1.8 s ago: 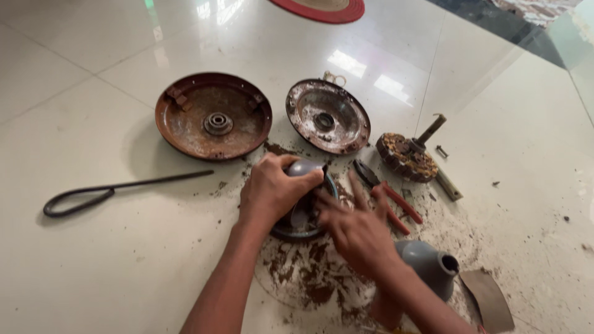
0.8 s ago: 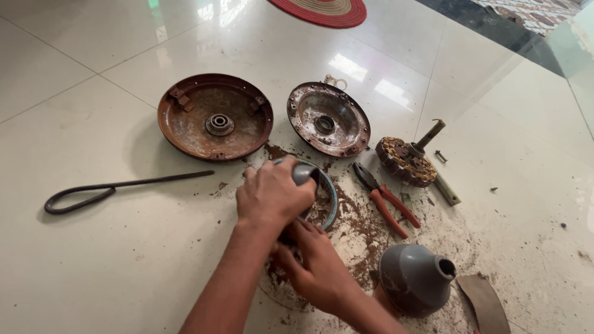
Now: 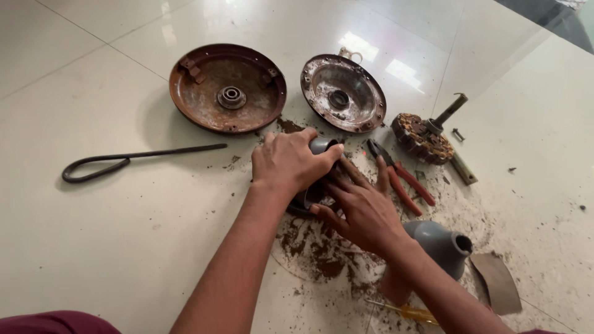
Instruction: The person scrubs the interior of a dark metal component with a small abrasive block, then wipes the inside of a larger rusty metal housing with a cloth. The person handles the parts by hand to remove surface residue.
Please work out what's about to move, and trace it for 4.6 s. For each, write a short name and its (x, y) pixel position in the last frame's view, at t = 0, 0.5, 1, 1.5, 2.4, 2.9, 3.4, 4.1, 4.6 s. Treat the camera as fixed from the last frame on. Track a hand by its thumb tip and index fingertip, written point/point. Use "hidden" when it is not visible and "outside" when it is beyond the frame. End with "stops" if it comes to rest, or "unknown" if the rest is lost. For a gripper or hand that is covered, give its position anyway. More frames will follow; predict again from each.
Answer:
dark grey metal fan canopy cup: (316, 169) (327, 164) (320, 167) (328, 159) (329, 172) (315, 189) (319, 186) (320, 185) (322, 181)
left hand: (337, 149)/(310, 155) (341, 169)/(323, 131) (334, 162)/(323, 154) (342, 166)/(322, 136) (335, 180)/(331, 149) (329, 155)/(314, 162) (326, 166)/(324, 153) (323, 173)/(333, 146) (336, 164)/(342, 153)
right hand: (307, 220)/(311, 191) (316, 198)/(308, 204) (303, 233)/(308, 198) (321, 195)/(319, 200) (306, 215)/(305, 221) (309, 221)/(313, 211) (306, 232)/(315, 200) (305, 225)/(315, 204) (299, 221)/(303, 206)

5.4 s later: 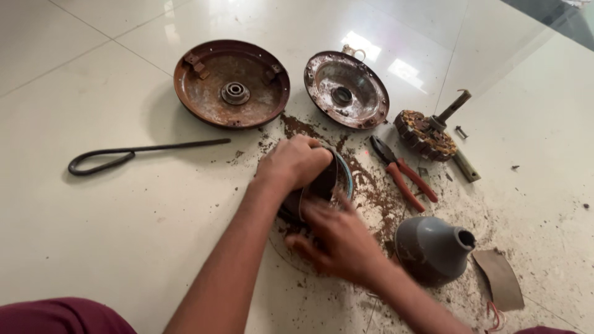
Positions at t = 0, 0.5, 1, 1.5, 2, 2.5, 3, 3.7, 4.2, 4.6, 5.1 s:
dark grey metal fan canopy cup: (310, 187) (327, 166) (323, 156) (325, 153) (325, 163) (317, 172) (326, 151) (321, 152) (313, 179) (326, 154) (313, 182)
left hand: (322, 168)/(323, 159) (332, 173)/(331, 145) (330, 166)/(320, 133) (329, 162)/(309, 122) (333, 137)/(322, 134) (332, 135)/(325, 128) (339, 148)/(332, 128) (339, 140)/(327, 129) (327, 138)/(326, 157) (339, 149)/(329, 133) (337, 152)/(323, 144)
right hand: (293, 232)/(298, 211) (313, 202)/(306, 214) (312, 180)/(306, 196) (320, 176)/(321, 182) (315, 185)/(321, 189) (304, 199)/(308, 199) (312, 181)/(308, 187) (330, 170)/(314, 185) (306, 211)/(306, 196) (312, 187)/(313, 200) (302, 210)/(307, 191)

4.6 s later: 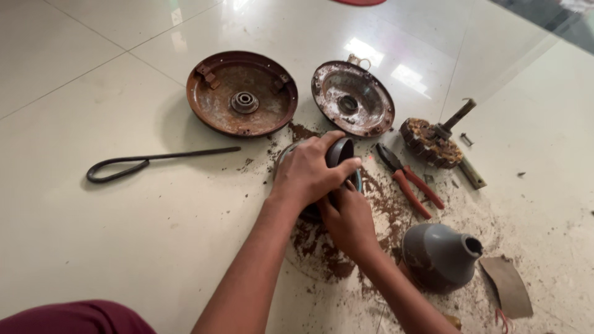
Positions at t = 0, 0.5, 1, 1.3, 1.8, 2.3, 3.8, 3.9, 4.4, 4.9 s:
dark grey metal fan canopy cup: (332, 161) (319, 189) (320, 179) (316, 183) (315, 194) (322, 176) (332, 172) (324, 174) (337, 166) (354, 162)
left hand: (346, 158)/(335, 141) (344, 160)/(329, 152) (321, 169)/(330, 147) (330, 168)/(326, 146) (326, 180)/(336, 164) (339, 168)/(337, 156) (360, 156)/(342, 141) (336, 163)/(332, 148) (304, 100)/(300, 154) (259, 71)/(292, 112)
right hand: (319, 194)/(319, 207) (309, 217)/(313, 198) (299, 225)/(302, 206) (303, 206)/(305, 197) (300, 234)/(302, 213) (320, 196)/(311, 212) (326, 204)/(322, 215) (314, 216)/(310, 212) (360, 183)/(358, 177) (381, 179)/(378, 178)

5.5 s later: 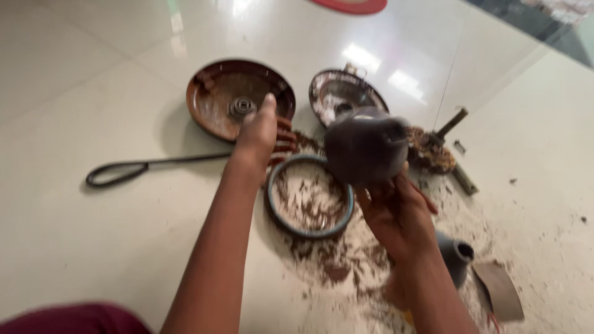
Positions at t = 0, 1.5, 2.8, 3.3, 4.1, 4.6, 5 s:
dark grey metal fan canopy cup: (365, 147) (341, 180) (341, 198) (329, 183) (323, 181) (319, 177) (322, 182)
left hand: (271, 95)/(290, 126) (355, 152)/(314, 155) (351, 174)/(347, 170) (332, 158)/(328, 166) (322, 139)/(318, 153) (328, 145)/(316, 144) (324, 144)/(328, 142)
right hand: (383, 176)/(377, 177) (335, 207)/(333, 203) (337, 221)/(322, 218) (323, 223)/(320, 194) (324, 207)/(324, 204) (323, 194)/(326, 190) (337, 161)/(322, 177)

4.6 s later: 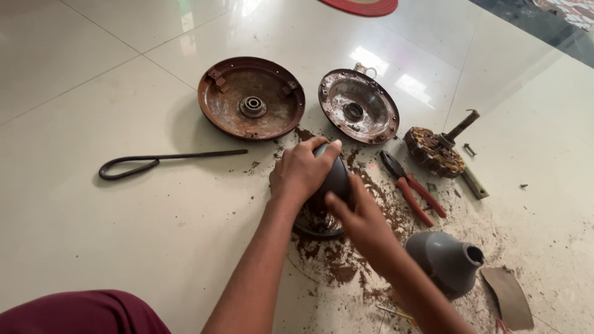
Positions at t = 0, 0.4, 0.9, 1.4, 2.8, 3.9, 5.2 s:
dark grey metal fan canopy cup: (327, 178) (330, 183) (332, 190) (324, 183) (329, 182) (330, 168) (328, 170)
left hand: (337, 146)/(324, 145) (332, 145)/(336, 143) (304, 148)/(297, 167) (317, 144)/(321, 157) (315, 141)/(317, 154) (337, 135)/(328, 125) (311, 135)/(315, 149)
right hand: (330, 195)/(333, 191) (345, 162)/(329, 179) (322, 216)/(328, 215) (341, 169)/(325, 181) (328, 157)/(315, 175) (331, 172)/(330, 176) (329, 190)/(328, 191)

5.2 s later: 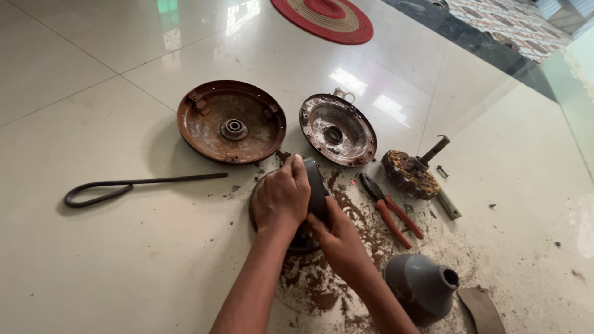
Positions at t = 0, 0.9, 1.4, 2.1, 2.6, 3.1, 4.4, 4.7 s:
left hand: (291, 159)/(296, 171) (289, 158)/(285, 167) (288, 164)/(298, 187) (287, 164)/(293, 176) (304, 161)/(302, 167) (294, 161)/(295, 174) (293, 167)/(300, 179) (293, 163)/(290, 187)
right hand: (309, 213)/(308, 214) (308, 199)/(308, 201) (313, 213)/(305, 212) (316, 194)/(308, 192) (315, 166)/(314, 176) (310, 209)/(307, 204) (329, 161)/(312, 188) (317, 201)/(311, 205)

